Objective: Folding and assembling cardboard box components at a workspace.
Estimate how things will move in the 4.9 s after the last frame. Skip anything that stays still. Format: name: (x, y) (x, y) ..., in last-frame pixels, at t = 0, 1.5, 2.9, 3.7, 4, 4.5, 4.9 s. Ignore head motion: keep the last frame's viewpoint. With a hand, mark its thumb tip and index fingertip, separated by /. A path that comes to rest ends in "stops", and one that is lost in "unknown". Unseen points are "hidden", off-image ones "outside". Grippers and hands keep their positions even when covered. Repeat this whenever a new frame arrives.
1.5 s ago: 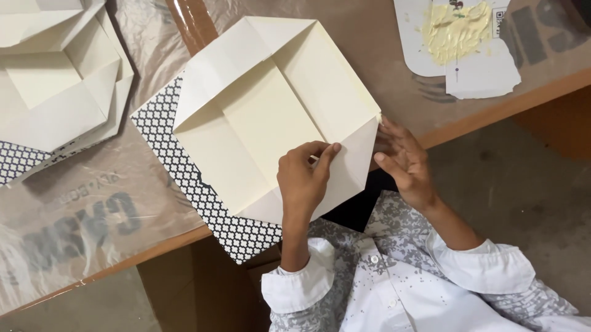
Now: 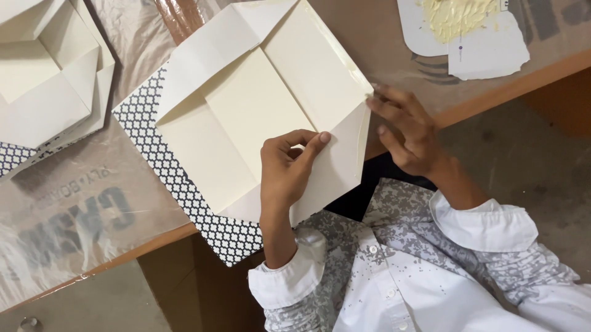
white folding cardboard box with black-and-white patterned lid: (254, 124) (242, 139) (249, 151) (243, 149) (246, 146) (246, 137) (248, 137)
left hand: (325, 133)/(327, 146) (296, 171)/(285, 166) (309, 136)/(302, 132) (300, 127)/(298, 122) (300, 120)/(298, 116) (304, 126)/(301, 121) (302, 127)/(297, 121)
right hand: (383, 131)/(373, 103) (457, 50)/(471, 20) (354, 142)/(347, 109) (342, 170)/(333, 140) (342, 167)/(332, 137) (345, 174)/(335, 143) (345, 181)/(332, 156)

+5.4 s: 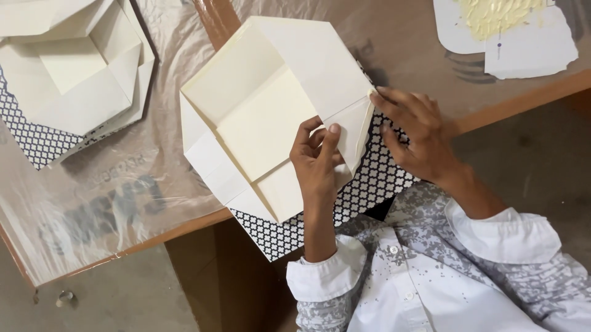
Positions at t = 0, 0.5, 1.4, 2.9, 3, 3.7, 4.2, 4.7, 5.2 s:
white folding cardboard box with black-and-white patterned lid: (283, 132) (276, 129) (297, 121) (305, 101) (306, 100) (310, 110) stops
left hand: (334, 125)/(329, 119) (322, 109)/(317, 104) (346, 183)/(341, 168) (309, 182)/(316, 164) (309, 182)/(316, 163) (322, 183)/(327, 163) (324, 188)/(332, 170) (325, 189)/(333, 170) (320, 188)/(329, 168)
right hand: (386, 130)/(376, 96) (393, 182)/(380, 152) (342, 120)/(387, 48) (494, 48)/(499, 30) (506, 45)/(503, 23) (529, 61)/(505, 34) (392, 94)/(383, 61) (398, 83)/(386, 54) (397, 100)/(382, 80)

